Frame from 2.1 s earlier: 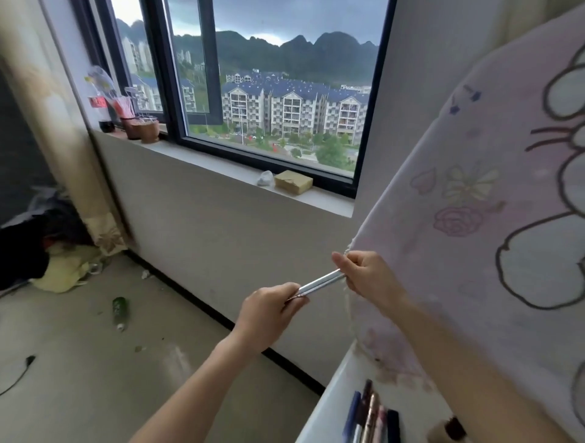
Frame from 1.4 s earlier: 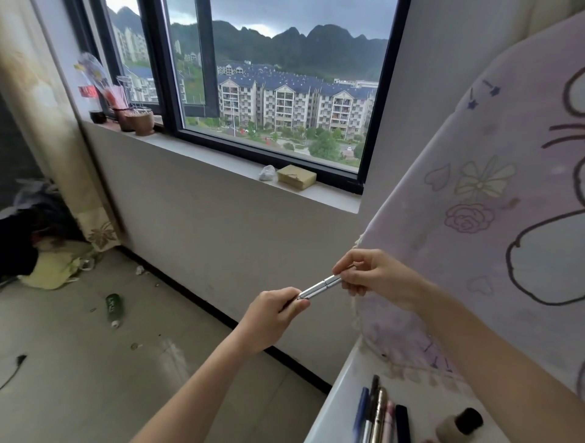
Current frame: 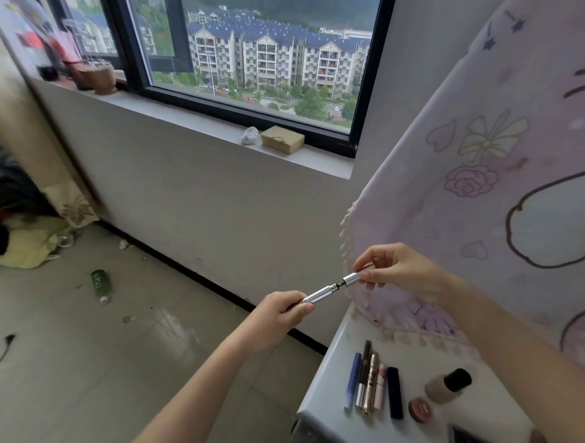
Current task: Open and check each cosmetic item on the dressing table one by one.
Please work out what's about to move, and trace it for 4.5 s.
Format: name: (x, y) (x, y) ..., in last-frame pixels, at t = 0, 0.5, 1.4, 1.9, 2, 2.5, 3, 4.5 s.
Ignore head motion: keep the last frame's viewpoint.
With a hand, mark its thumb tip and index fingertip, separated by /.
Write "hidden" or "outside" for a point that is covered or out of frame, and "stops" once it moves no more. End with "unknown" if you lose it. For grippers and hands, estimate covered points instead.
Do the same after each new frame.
silver mascara tube: (329, 290) (331, 314) (343, 364) (342, 373) (341, 372) (338, 374) (338, 378) (340, 379)
blue cosmetic pen: (353, 380) (353, 380) (353, 380) (353, 380) (353, 380) (353, 380) (353, 380) (347, 287)
left hand: (311, 302)/(298, 316) (313, 326)/(308, 330) (332, 374)/(328, 377) (336, 402)/(328, 401) (338, 417)/(330, 407) (340, 422)/(328, 407) (333, 395)/(322, 396) (322, 305)/(326, 300)
right hand: (357, 277)/(354, 273) (364, 301)/(348, 291) (360, 339)/(355, 339) (362, 340)/(353, 339) (361, 340)/(350, 336) (358, 338)/(343, 338) (358, 348)/(350, 350) (353, 290)/(351, 282)

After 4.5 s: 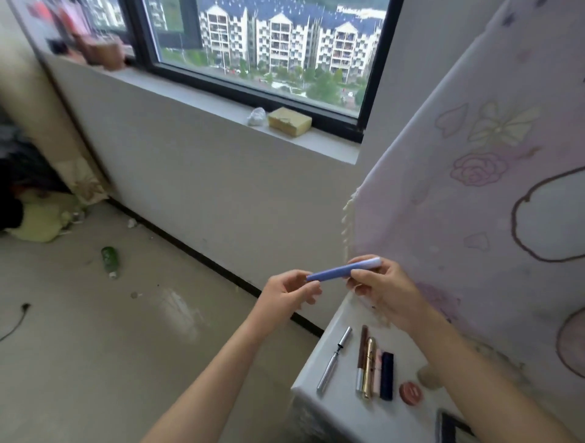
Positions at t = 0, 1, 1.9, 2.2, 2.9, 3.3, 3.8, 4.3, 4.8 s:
blue cosmetic pen: (344, 269) (310, 275) (311, 265) (322, 280) (323, 302) (335, 308) (343, 316) (344, 350) (349, 362)
left hand: (318, 286)/(322, 281) (290, 282)/(297, 275) (322, 282)/(325, 278) (316, 291)/(314, 293) (318, 307)/(314, 309) (323, 310)/(329, 318) (339, 326)/(338, 314) (338, 351)/(333, 349) (346, 372)/(338, 386)
right hand: (350, 273)/(348, 265) (328, 257)/(332, 276) (325, 287)/(330, 286) (338, 251)/(334, 265) (330, 288)/(331, 283) (360, 303)/(354, 296) (370, 309)/(365, 301) (363, 329)/(354, 325) (351, 337)/(347, 331)

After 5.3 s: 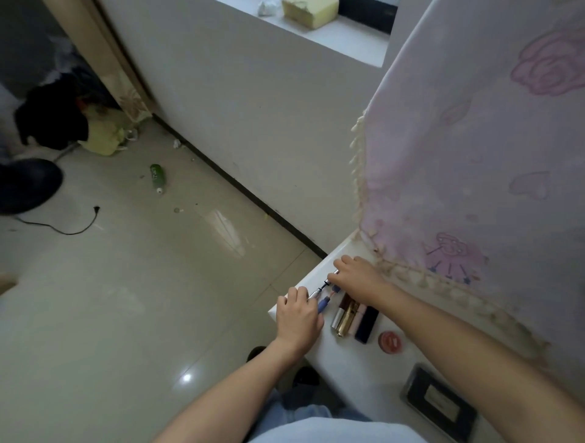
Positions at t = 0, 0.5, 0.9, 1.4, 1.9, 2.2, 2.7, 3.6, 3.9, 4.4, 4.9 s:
red-brown lip gloss with silver cap: (340, 312) (340, 312) (338, 316) (349, 271) (330, 235) (315, 233) (297, 248) (326, 291) (352, 311) (338, 330) (331, 314)
left hand: (317, 308)/(308, 318) (320, 333)/(310, 319) (299, 323)/(290, 318) (293, 294)/(291, 272) (312, 241)/(317, 234) (302, 238)/(307, 234) (283, 249)/(292, 247) (302, 287)/(304, 304) (318, 305)/(328, 324) (316, 343)/(316, 338) (318, 346)/(314, 352)
right hand: (352, 305)/(349, 294) (363, 291)/(353, 284) (367, 328)/(359, 319) (348, 275)/(351, 272) (383, 210)/(373, 220) (361, 230)/(358, 217) (331, 242)/(335, 228) (365, 279)/(361, 276) (388, 296)/(382, 297) (361, 313)/(353, 298) (360, 277)/(346, 274)

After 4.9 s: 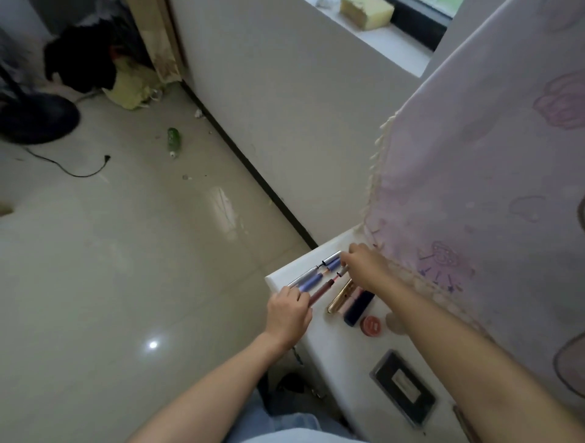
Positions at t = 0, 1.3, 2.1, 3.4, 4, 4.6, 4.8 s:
gold mascara tube: (341, 296) (341, 296) (341, 296) (344, 292) (352, 179) (326, 202) (306, 196)
left hand: (307, 314)/(302, 319) (302, 310)/(302, 312) (291, 294)/(285, 277) (279, 296)/(280, 273) (369, 206)/(378, 192) (318, 200)/(305, 198) (299, 198)/(288, 196)
right hand: (357, 263)/(344, 259) (353, 265)/(344, 262) (371, 273)/(375, 261) (363, 276)/(361, 277) (364, 198)/(357, 212) (344, 171)/(360, 201) (307, 190)/(318, 166)

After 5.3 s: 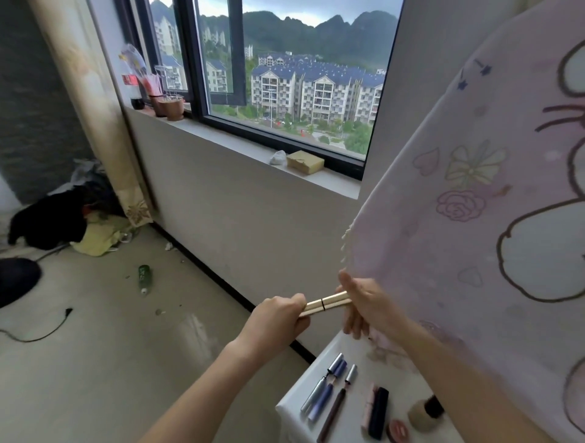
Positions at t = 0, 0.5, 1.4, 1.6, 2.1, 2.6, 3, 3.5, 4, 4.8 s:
gold mascara tube: (318, 306) (322, 310) (357, 347) (373, 355) (410, 399) (403, 437) (387, 427) (361, 416) (357, 405) (353, 405)
left hand: (305, 309)/(294, 309) (308, 316)/(300, 315) (349, 357)/(340, 346) (365, 363)/(353, 351) (393, 403)/(380, 390) outside outside/(368, 430) (348, 435)/(346, 423) (348, 429)/(345, 433) (345, 425)/(341, 427)
right hand: (328, 279)/(328, 297) (338, 318)/(340, 309) (378, 353)/(373, 342) (387, 339)/(384, 338) (419, 375)/(420, 383) (425, 409)/(422, 405) (410, 405)/(406, 396) (385, 387)/(373, 385) (376, 370)/(365, 366) (412, 411)/(386, 393)

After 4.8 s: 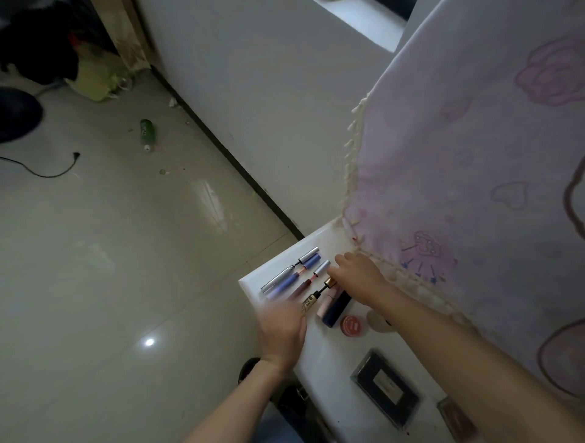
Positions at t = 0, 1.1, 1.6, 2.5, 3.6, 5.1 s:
slim pink lipstick: (326, 303) (326, 303) (323, 306) (376, 282) (497, 257) (426, 334)
pink lipstick cap: hidden hidden hidden (351, 284) (276, 283) (324, 370)
left hand: (300, 311)/(297, 311) (279, 324)/(270, 303) (278, 317)/(263, 313) (346, 282)/(352, 267) (283, 271)/(284, 291) (355, 311)/(353, 295)
right hand: (372, 314)/(351, 294) (341, 288)/(330, 283) (338, 295)/(326, 286) (372, 265)/(364, 255) (513, 226)/(515, 238) (445, 362)/(414, 317)

